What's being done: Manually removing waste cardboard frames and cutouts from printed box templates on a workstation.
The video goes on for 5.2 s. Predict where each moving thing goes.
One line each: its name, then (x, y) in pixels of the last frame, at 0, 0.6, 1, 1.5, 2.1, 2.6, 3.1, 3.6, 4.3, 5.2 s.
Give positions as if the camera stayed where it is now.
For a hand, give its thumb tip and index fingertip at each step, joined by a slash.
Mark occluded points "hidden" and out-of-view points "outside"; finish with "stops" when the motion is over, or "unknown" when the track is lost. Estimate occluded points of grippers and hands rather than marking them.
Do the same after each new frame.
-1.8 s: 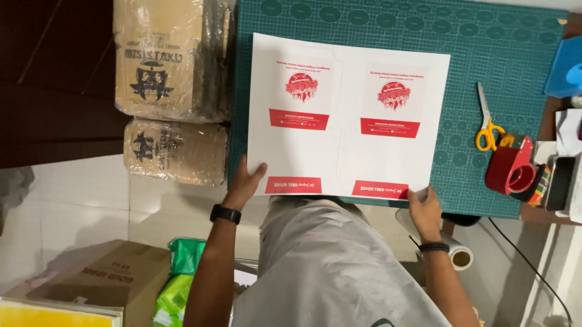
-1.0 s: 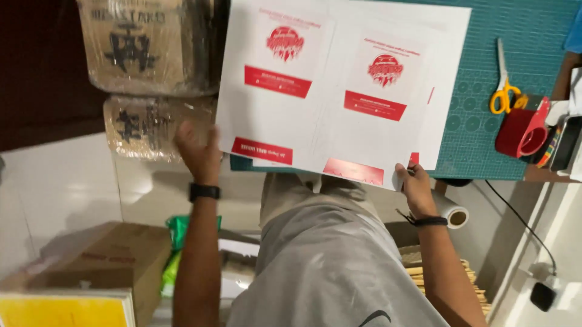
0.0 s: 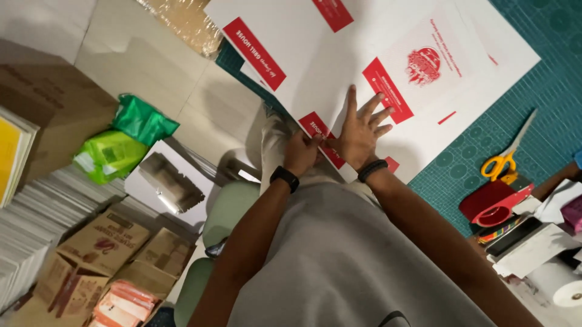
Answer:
stack of printed die-cut cardboard sheets: (341, 50) (344, 43) (345, 46) (351, 41) (351, 40) (351, 41) (351, 45) (350, 42) (342, 34) (359, 32)
left hand: (324, 134)/(319, 141) (318, 129)/(318, 138) (320, 128)/(316, 138) (324, 123)/(313, 129) (318, 119)/(308, 128) (318, 123)/(313, 127) (314, 124)/(316, 131) (318, 124)/(315, 129) (334, 168)/(393, 145) (334, 162)/(388, 140)
right hand: (325, 144)/(353, 87) (325, 140)/(356, 86) (336, 138)/(354, 85) (315, 139)/(353, 89) (320, 136)/(351, 76) (321, 134)/(351, 73) (330, 128)/(350, 74) (316, 137)/(347, 76) (347, 175)/(324, 168) (358, 175)/(335, 170)

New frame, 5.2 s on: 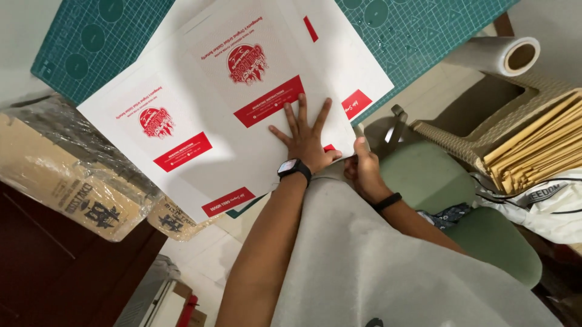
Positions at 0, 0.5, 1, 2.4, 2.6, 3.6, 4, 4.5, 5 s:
stack of printed die-cut cardboard sheets: (218, 123) (221, 125) (219, 125) (213, 138) (218, 129) (217, 132) (210, 132) (208, 133) (219, 128)
left hand: (338, 155)/(328, 99) (339, 156)/(328, 100) (337, 154)/(328, 101) (325, 125)/(322, 112) (340, 153)/(327, 99) (277, 49)/(215, 38) (279, 35)/(205, 30) (294, 63)/(223, 42) (295, 65)/(230, 43)
right hand: (361, 133)/(348, 155) (365, 136)/(347, 154) (353, 128)/(346, 157) (320, 164)/(341, 181) (333, 158)/(360, 172) (295, 23)/(304, 16) (284, 35)/(292, 21) (261, 29)/(267, 28) outside/(295, 39)

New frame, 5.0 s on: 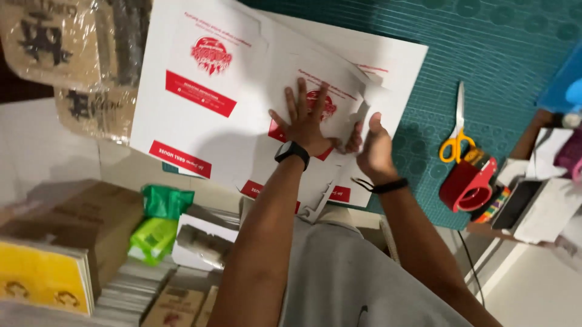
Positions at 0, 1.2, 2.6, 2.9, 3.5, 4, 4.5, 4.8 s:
stack of printed die-cut cardboard sheets: (250, 114) (236, 105) (238, 104) (238, 110) (238, 114) (217, 110) (215, 104) (213, 103)
left hand: (339, 140)/(323, 84) (323, 75)/(329, 54) (333, 66)/(328, 61) (319, 77)/(317, 43) (287, 67)/(286, 53) (233, 103)/(226, 104) (223, 93)/(212, 90) (209, 99)/(193, 94)
right hand: (380, 111)/(357, 131) (316, 114)/(326, 96) (309, 109)/(317, 106) (350, 106)/(355, 98) (262, 122)/(265, 135) (258, 133)/(268, 136) (254, 132)/(264, 139) (259, 137)/(269, 140)

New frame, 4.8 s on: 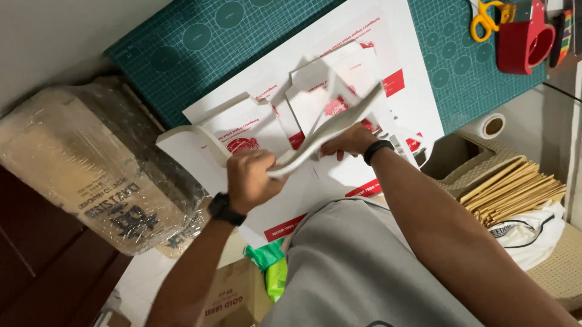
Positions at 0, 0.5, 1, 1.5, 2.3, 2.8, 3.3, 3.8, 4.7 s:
stack of printed die-cut cardboard sheets: (277, 163) (282, 194) (274, 177) (272, 181) (306, 158) (307, 159) (310, 157) (309, 161) (303, 150)
left hand: (280, 166)/(268, 172) (327, 197)/(327, 212) (307, 191)/(299, 194) (292, 191)/(290, 194) (320, 216)/(318, 217) (315, 209)/(313, 205) (342, 211)/(336, 210) (359, 197)/(345, 195) (349, 202)/(351, 200)
right hand: (325, 156)/(332, 151) (319, 154)/(332, 155) (325, 172)/(332, 178) (328, 185)/(335, 158) (334, 173)/(344, 179) (342, 191)/(357, 187) (339, 180)/(346, 177) (354, 208)/(370, 205) (348, 203)/(369, 193)

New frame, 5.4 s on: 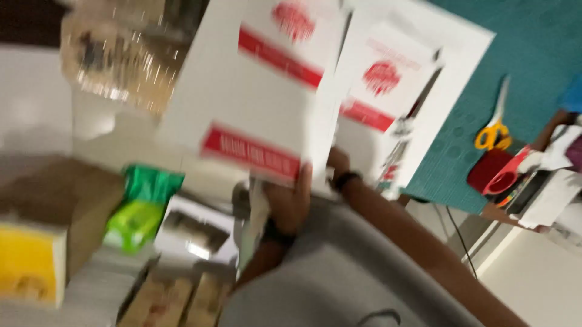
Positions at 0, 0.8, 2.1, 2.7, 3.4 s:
stack of printed die-cut cardboard sheets: (305, 86) (311, 92) (314, 93) (336, 106) (357, 132)
stack of cut-out red and white box blanks: hidden hidden (378, 124) (380, 129) (387, 148)
left hand: (307, 167)/(281, 156) (272, 157)/(264, 152) (353, 200)/(358, 193) (356, 197)/(363, 188) (357, 188)/(351, 190)
right hand: (316, 169)/(319, 166) (391, 169)/(399, 160) (370, 188)/(371, 190) (386, 217)/(390, 207) (388, 192)/(389, 194)

